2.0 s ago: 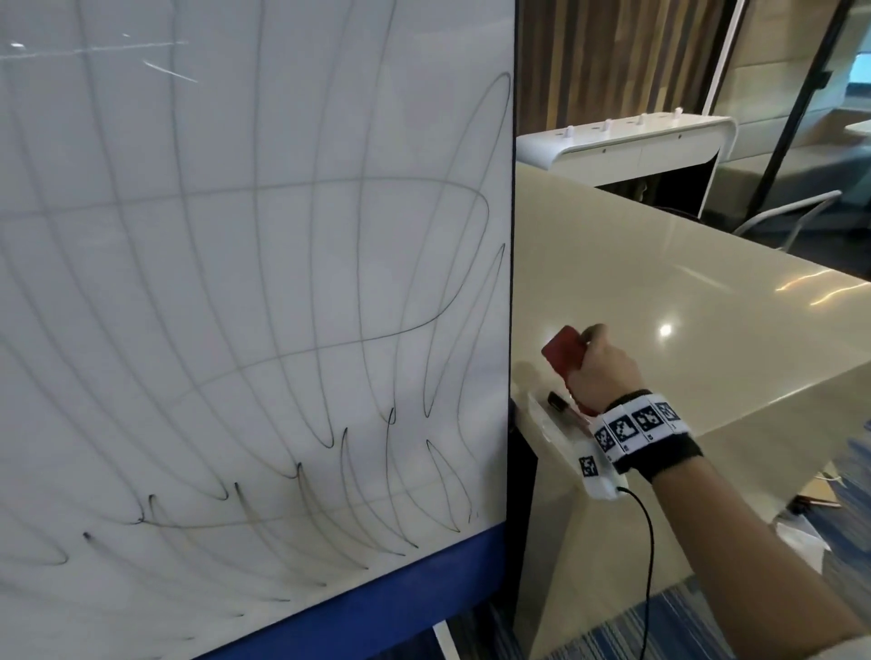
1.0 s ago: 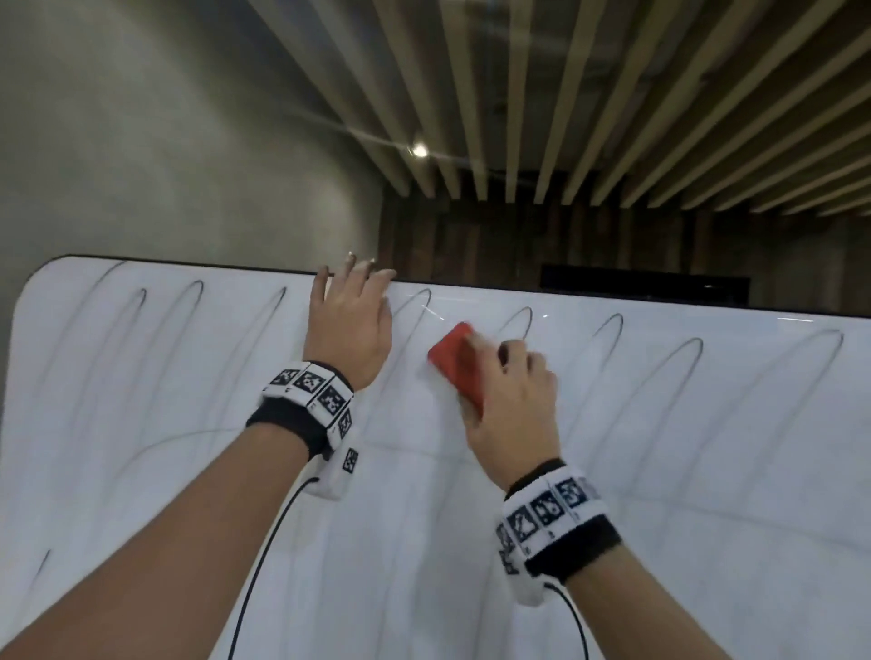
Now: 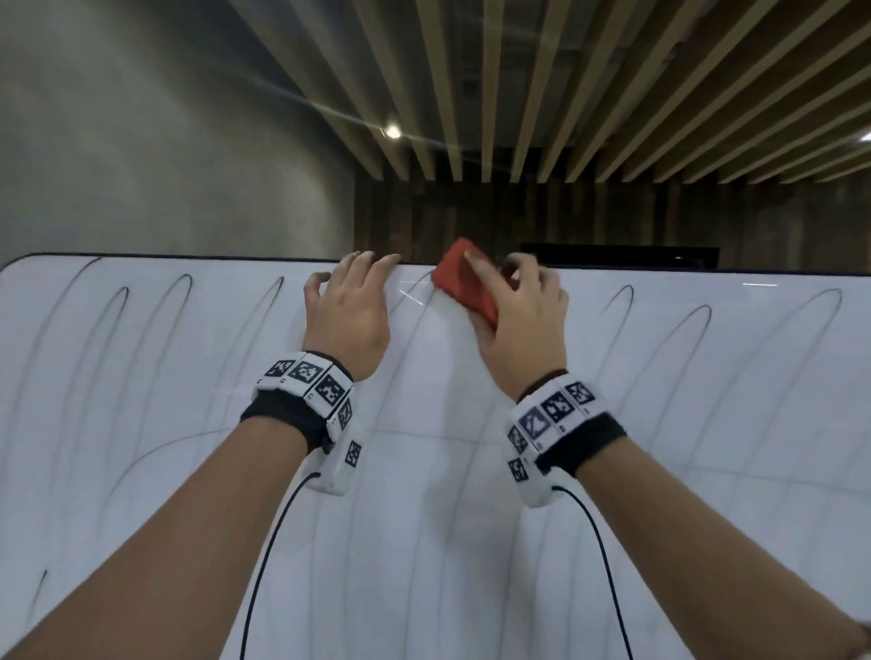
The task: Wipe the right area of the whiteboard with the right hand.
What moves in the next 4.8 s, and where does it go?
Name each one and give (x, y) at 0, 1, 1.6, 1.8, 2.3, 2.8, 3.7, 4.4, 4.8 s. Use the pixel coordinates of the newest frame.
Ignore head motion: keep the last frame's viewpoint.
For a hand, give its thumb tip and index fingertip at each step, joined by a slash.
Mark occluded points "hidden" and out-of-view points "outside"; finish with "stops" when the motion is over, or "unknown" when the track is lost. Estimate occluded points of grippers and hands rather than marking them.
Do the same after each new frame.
red board eraser: (470, 280) (446, 487) (484, 401) (505, 361) (595, 340) (589, 373) (534, 458) outside (833, 318)
left hand: (371, 293)/(387, 256) (400, 291)/(392, 258) (411, 297)/(390, 259) (413, 293)/(391, 262) (519, 300)/(524, 263) (499, 311)/(524, 263) (486, 314)/(524, 262) (549, 301)/(525, 263) (603, 309)/(560, 265)
right hand: (474, 309)/(474, 256) (469, 483)/(431, 457) (502, 415)/(471, 376) (506, 387)/(502, 358) (606, 363)/(596, 330) (607, 391)/(588, 366) (560, 472)/(536, 451) outside (826, 346)/(846, 303)

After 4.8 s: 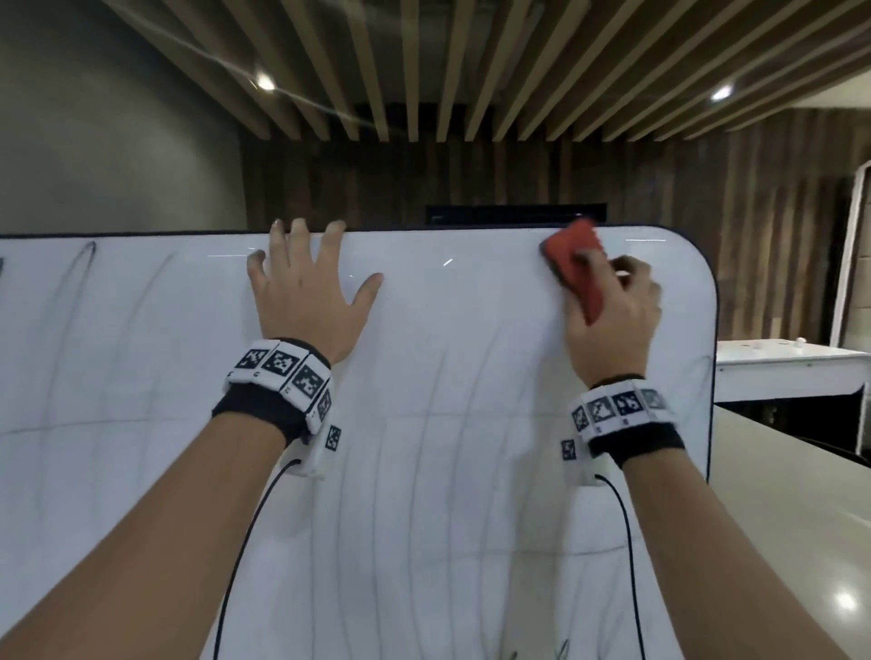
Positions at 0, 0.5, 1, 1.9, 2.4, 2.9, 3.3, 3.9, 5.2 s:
red board eraser: (578, 265) (559, 278) (561, 275) (447, 406) (492, 384) (536, 399) (511, 444) (681, 345) (713, 506)
left hand: (372, 271)/(331, 227) (381, 278)/(331, 230) (365, 283)/(329, 225) (366, 291)/(330, 225) (370, 288)/(327, 226) (453, 342)/(457, 289) (454, 347)/(450, 298) (491, 362)/(457, 308) (486, 411)/(465, 355)
right hand: (575, 291)/(587, 251) (556, 312)/(568, 267) (549, 305)/(567, 268) (467, 424)/(449, 403) (504, 408)/(493, 378) (551, 420)/(539, 393) (524, 459)/(511, 438) (657, 362)/(685, 331) (682, 509)/(719, 494)

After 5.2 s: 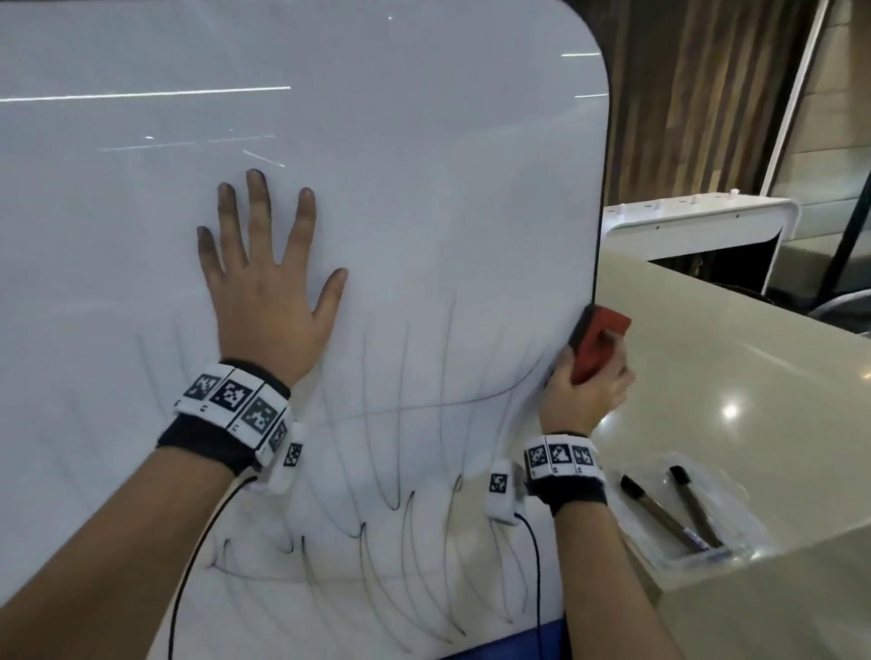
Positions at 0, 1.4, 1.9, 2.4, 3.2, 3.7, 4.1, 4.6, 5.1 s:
red board eraser: (595, 343) (574, 365) (566, 393) (542, 346) (294, 378) (254, 427) (212, 317) (149, 410) (106, 463)
left hand: (337, 266)/(299, 197) (333, 307)/(299, 240) (323, 313)/(303, 251) (309, 315)/(307, 258) outside outside outside outside outside
right hand: (565, 350)/(603, 331) (543, 377)/(582, 356) (538, 394)/(579, 382) (513, 360)/(546, 335) (323, 391)/(289, 376) (290, 433)/(250, 427) (237, 349)/(202, 316) (184, 425)/(141, 414) (145, 469)/(104, 462)

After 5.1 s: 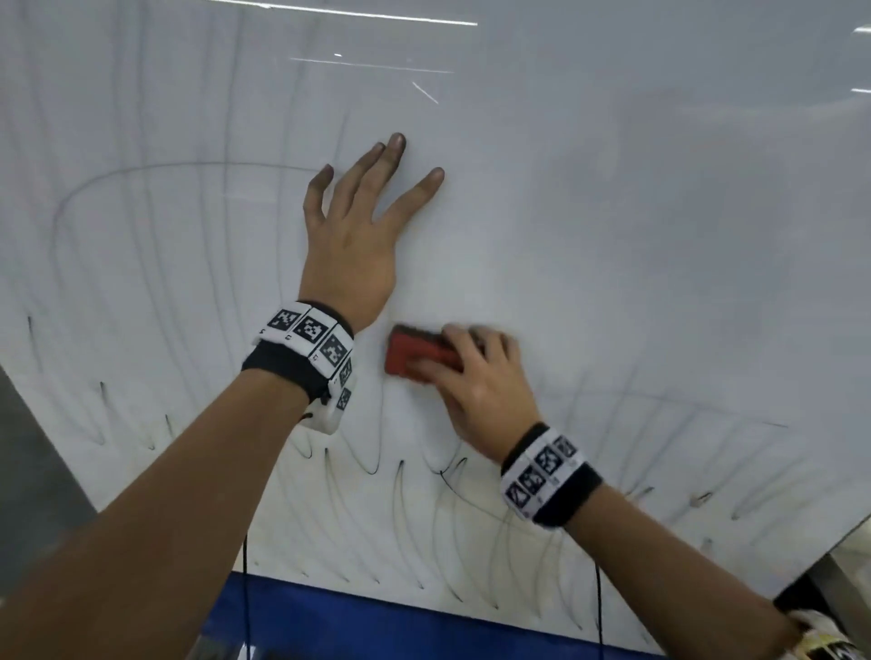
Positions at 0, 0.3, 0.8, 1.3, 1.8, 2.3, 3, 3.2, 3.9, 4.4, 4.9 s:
red board eraser: (425, 357) (563, 265) (712, 276) (647, 345) (598, 364) (538, 419) (742, 391) (774, 403) (659, 414) (709, 418) (718, 447)
left hand: (366, 234)/(428, 166) (368, 246)/(424, 170) (420, 237)/(424, 182) (445, 243)/(422, 187) (498, 259)/(422, 188) (499, 260)/(420, 191) (580, 315)/(584, 261) (611, 323)/(584, 267) (613, 348)/(584, 286) (616, 359)/(579, 295) (626, 376)/(580, 314)
right hand: (451, 374)/(425, 356) (555, 295)/(555, 259) (680, 303)/(710, 259) (636, 374)/(646, 340) (598, 391)/(603, 360) (555, 447)/(540, 418) (720, 414)/(752, 384) (728, 414)/(768, 392) (659, 441)/(671, 412) (689, 434)/(722, 411) (691, 463)/(727, 434)

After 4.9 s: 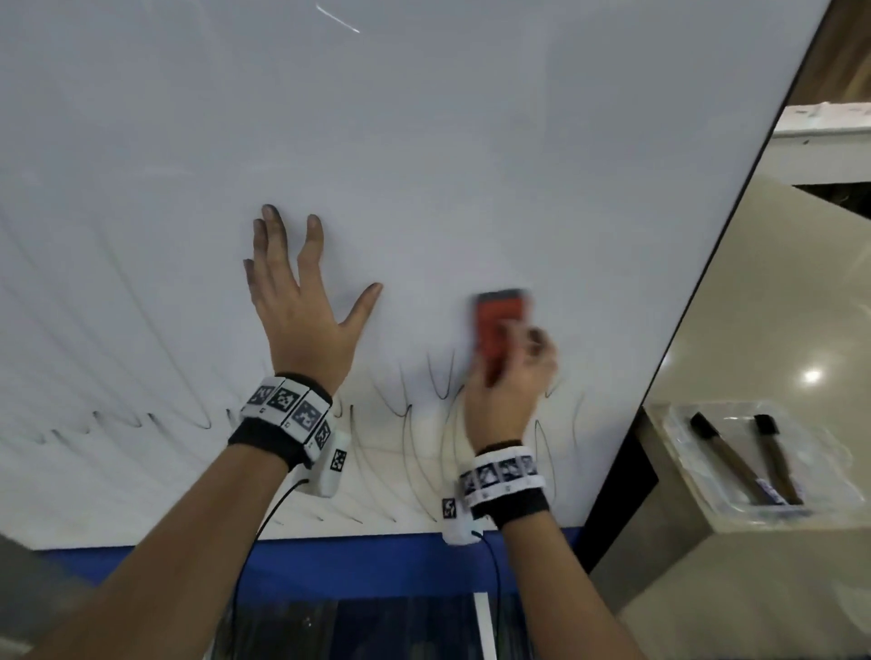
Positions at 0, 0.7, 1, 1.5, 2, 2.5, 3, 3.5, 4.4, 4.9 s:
red board eraser: (499, 333) (524, 378) (495, 380) (434, 389) (415, 415) (615, 424) (547, 429) (492, 428) (551, 461) (559, 496)
left hand: (375, 279)/(308, 222) (369, 315)/(324, 258) (371, 315)/(332, 264) (338, 343)/(324, 292) (374, 357)/(336, 300) (438, 352)/(415, 298) (445, 346)/(406, 302) (463, 356)/(413, 314) (439, 380)/(431, 332) (459, 388)/(430, 346)
right hand: (481, 353)/(503, 318) (511, 398)/(529, 373) (474, 398)/(494, 368) (435, 409)/(435, 387) (429, 435)/(412, 414) (595, 421)/(630, 422) (535, 445)/(549, 427) (483, 448)/(491, 430) (527, 461)/(554, 453) (543, 495)/(570, 495)

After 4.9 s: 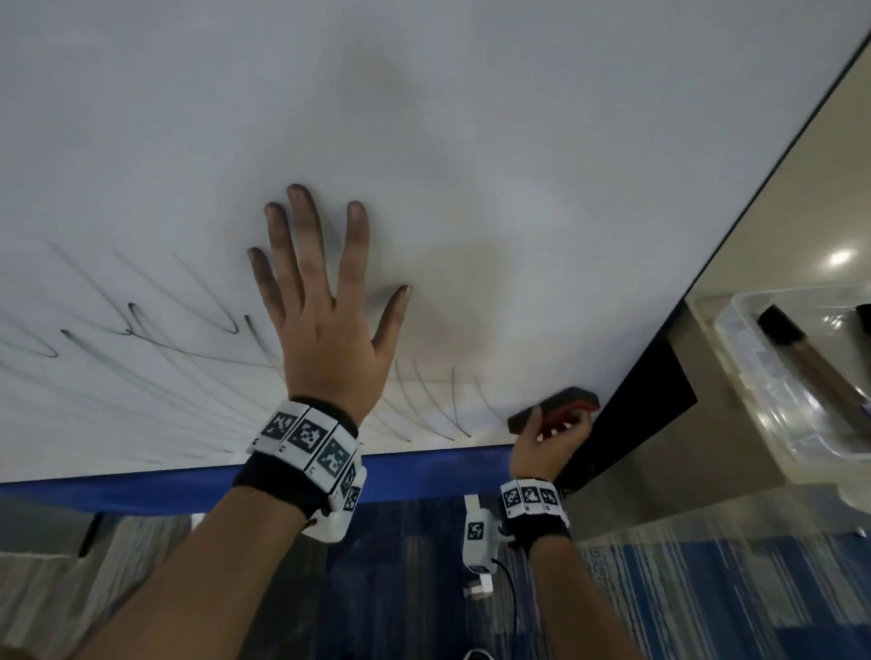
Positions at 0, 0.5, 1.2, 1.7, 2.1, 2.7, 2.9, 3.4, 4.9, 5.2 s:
red board eraser: (555, 412) (532, 407) (505, 408) (512, 385) (532, 401) (491, 437) (477, 433) (436, 448) (364, 437) (257, 308)
left hand: (404, 283)/(346, 214) (404, 293)/(350, 230) (405, 307)/(359, 244) (375, 329)/(348, 251) (316, 295)/(236, 222) (318, 309)/(249, 252) (319, 311)/(252, 258) (323, 321)/(263, 273) (119, 263)/(11, 196) (120, 268)/(23, 202)
right hand: (535, 412)/(569, 410) (523, 409)/(552, 408) (489, 409)/(517, 405) (488, 387)/(524, 380) (504, 403)/(539, 397) (470, 437)/(501, 432) (467, 426)/(503, 427) (429, 437)/(454, 437) (358, 427)/(381, 433) (229, 317)/(266, 304)

